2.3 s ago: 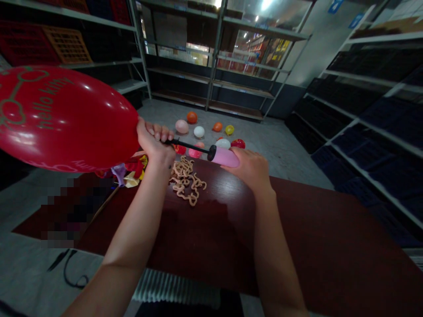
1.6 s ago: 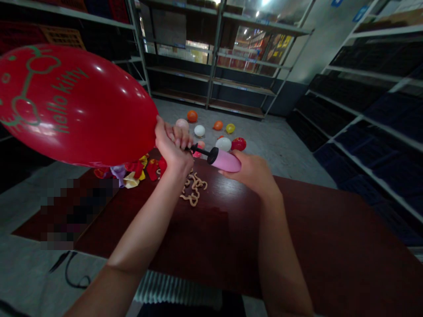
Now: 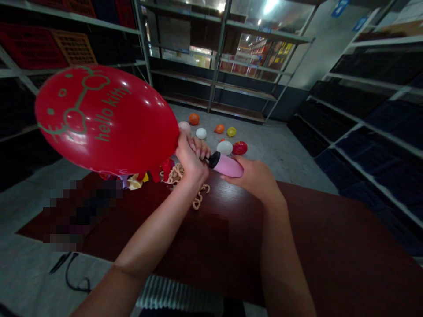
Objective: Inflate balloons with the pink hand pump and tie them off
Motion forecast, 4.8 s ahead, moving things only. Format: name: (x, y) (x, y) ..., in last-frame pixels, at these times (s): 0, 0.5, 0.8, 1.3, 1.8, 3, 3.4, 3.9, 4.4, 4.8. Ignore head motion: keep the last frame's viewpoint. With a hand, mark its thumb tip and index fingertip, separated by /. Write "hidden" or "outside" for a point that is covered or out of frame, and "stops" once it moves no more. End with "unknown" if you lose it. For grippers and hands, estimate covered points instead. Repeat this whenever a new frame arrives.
red Hello Kitty balloon: (107, 120) (69, 114) (57, 110) (79, 118) (96, 124) (135, 132) (176, 131) (196, 126) (234, 142) (240, 141)
pink hand pump: (228, 166) (228, 161) (240, 164) (239, 170) (223, 164) (225, 177) (233, 227) (225, 244) (234, 236) (234, 236)
left hand: (177, 120)/(192, 148) (157, 116)/(170, 140) (136, 110)/(149, 135) (161, 118)/(174, 142) (176, 125)/(184, 147) (196, 136)/(200, 156) (215, 159)/(211, 174) (198, 168)/(203, 172) (208, 185)/(212, 185) (211, 186)/(211, 191)
right hand: (222, 175)/(229, 161) (225, 167)/(229, 153) (233, 171)/(234, 156) (232, 179)/(234, 167) (219, 172)/(223, 159) (219, 183)/(220, 161) (215, 204)/(218, 195) (200, 228)/(203, 215) (214, 192)/(203, 177) (219, 188)/(216, 178)

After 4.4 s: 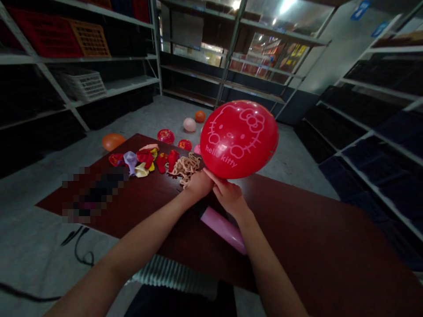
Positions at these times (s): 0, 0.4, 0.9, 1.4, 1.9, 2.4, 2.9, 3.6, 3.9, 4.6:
red Hello Kitty balloon: (239, 139) (245, 139) (234, 143) (243, 141) (248, 139) (254, 146) (252, 146) (247, 148) (234, 147) (234, 145)
beige string tie: hidden hidden hidden hidden hidden hidden (211, 169) (220, 174) (226, 181) (233, 177)
left hand: (210, 179)/(214, 179) (213, 180)/(212, 185) (225, 186)/(217, 187) (228, 181)/(224, 183) (220, 175)/(216, 181) (192, 170)/(195, 169) (215, 163)/(210, 158) (223, 172)/(228, 173) (228, 181)/(226, 178) (227, 181)/(233, 178)
right hand: (215, 185)/(206, 170) (221, 183)/(219, 173) (227, 183)/(221, 183) (230, 178)/(224, 176) (229, 178)/(223, 176) (236, 174)/(232, 173) (233, 174)/(228, 173) (227, 177)/(221, 175) (222, 180)/(215, 180) (229, 177)/(223, 176)

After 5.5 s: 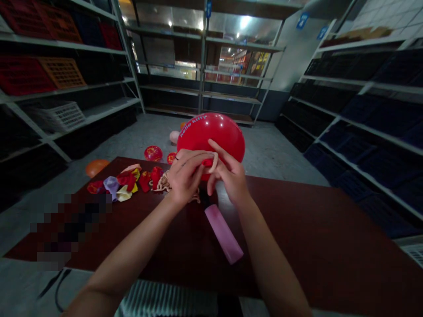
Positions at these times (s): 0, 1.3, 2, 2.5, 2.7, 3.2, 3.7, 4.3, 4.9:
red Hello Kitty balloon: (211, 141) (229, 126) (232, 124) (220, 131) (210, 107) (225, 127) (222, 130) (220, 138) (227, 146)
beige string tie: (215, 162) (203, 147) (213, 152) (227, 158) (237, 171) (226, 167) (222, 159) (211, 157) (218, 160)
left hand: (205, 162)/(213, 159) (204, 139)/(203, 146) (212, 147)/(213, 147) (220, 152)/(221, 156) (229, 172)/(237, 173) (216, 157)/(217, 160) (217, 153)/(216, 158) (210, 149)/(207, 154) (218, 153)/(218, 157)
right hand: (211, 159)/(206, 142) (200, 163)/(201, 161) (211, 161)/(207, 160) (230, 154)/(230, 166) (232, 158)/(231, 166) (221, 160)/(222, 171) (223, 155)/(221, 165) (221, 165)/(214, 161) (212, 166)/(211, 166)

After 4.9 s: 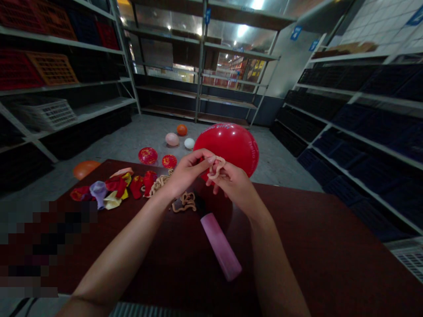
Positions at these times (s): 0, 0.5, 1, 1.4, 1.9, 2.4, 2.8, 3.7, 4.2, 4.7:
red Hello Kitty balloon: (227, 151) (223, 150) (224, 150) (224, 151) (223, 142) (220, 135) (213, 134) (213, 144) (225, 143) (226, 133)
beige string tie: (216, 166) (222, 167) (219, 158) (213, 157) (207, 150) (210, 153) (210, 152) (205, 164) (209, 158) (213, 144)
left hand: (217, 159)/(217, 164) (216, 162)/(217, 165) (216, 157)/(214, 154) (211, 149)/(197, 153) (217, 163)/(230, 158) (220, 166)/(230, 159) (217, 164)/(221, 158) (204, 161)/(202, 170) (212, 156)/(209, 146) (216, 158)/(216, 161)
right hand: (209, 173)/(209, 173) (217, 163)/(213, 167) (202, 170)/(203, 169) (213, 161)/(210, 163) (220, 158)/(216, 162) (223, 158)/(219, 163) (222, 161)/(219, 161) (209, 170)/(202, 165) (213, 164)/(210, 164) (216, 162)/(214, 163)

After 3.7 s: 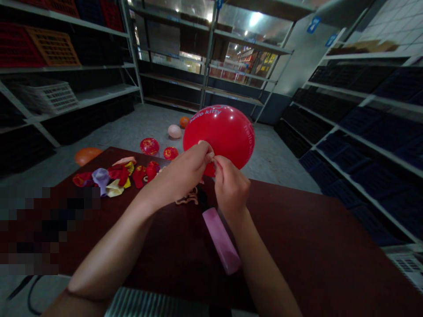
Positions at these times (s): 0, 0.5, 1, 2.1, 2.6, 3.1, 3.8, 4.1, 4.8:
red Hello Kitty balloon: (219, 138) (228, 136) (235, 124) (252, 119) (237, 122) (244, 127) (230, 122) (227, 102) (143, 173)
beige string tie: (213, 158) (218, 151) (225, 137) (216, 151) (196, 152) (207, 152) (192, 154) (201, 148) hidden
left hand: (211, 155)/(209, 164) (221, 150)/(219, 139) (227, 152)/(226, 155) (217, 142)/(215, 138) (189, 128)/(178, 131) (209, 136)/(196, 134) (183, 132)/(171, 130) (194, 130)/(180, 136) (162, 166)/(164, 163)
right hand: (217, 164)/(209, 158) (222, 158)/(218, 158) (227, 156)/(223, 156) (222, 161)/(217, 161) (206, 168)/(203, 172) (215, 163)/(210, 163) (203, 168)/(200, 174) (215, 162)/(212, 155) (204, 218)/(210, 201)

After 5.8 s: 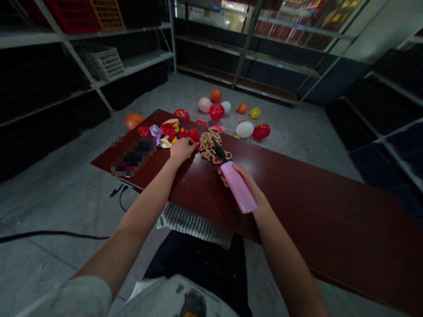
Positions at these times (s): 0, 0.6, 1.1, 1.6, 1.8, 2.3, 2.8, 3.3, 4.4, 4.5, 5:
pink hand pump: (238, 186) (238, 191) (238, 190) (239, 190) (239, 191) (236, 190) (237, 168) (235, 161) (238, 162) (236, 161) (234, 159)
red balloon with blue print: (194, 137) (195, 138) (201, 137) (207, 140) (208, 139) (206, 139) (208, 123) (183, 128) (188, 126) (188, 127) (173, 125)
left hand: (198, 144)/(194, 148) (196, 135)/(197, 133) (205, 137)/(205, 138) (214, 140)/(215, 143) (217, 141)/(219, 146) (216, 135)/(223, 142) (217, 112)/(220, 127) (194, 112)/(195, 126) (208, 127)/(208, 141) (206, 127)/(206, 141) (184, 117)/(194, 131)
right hand: (231, 164)/(220, 168) (229, 169)/(216, 171) (230, 167)/(217, 173) (232, 167)/(220, 167) (234, 167)/(221, 167) (231, 166)/(219, 168) (226, 175)/(228, 162) (234, 173)/(236, 157) (235, 172)/(242, 163) (234, 172)/(241, 163) (233, 169)/(241, 159)

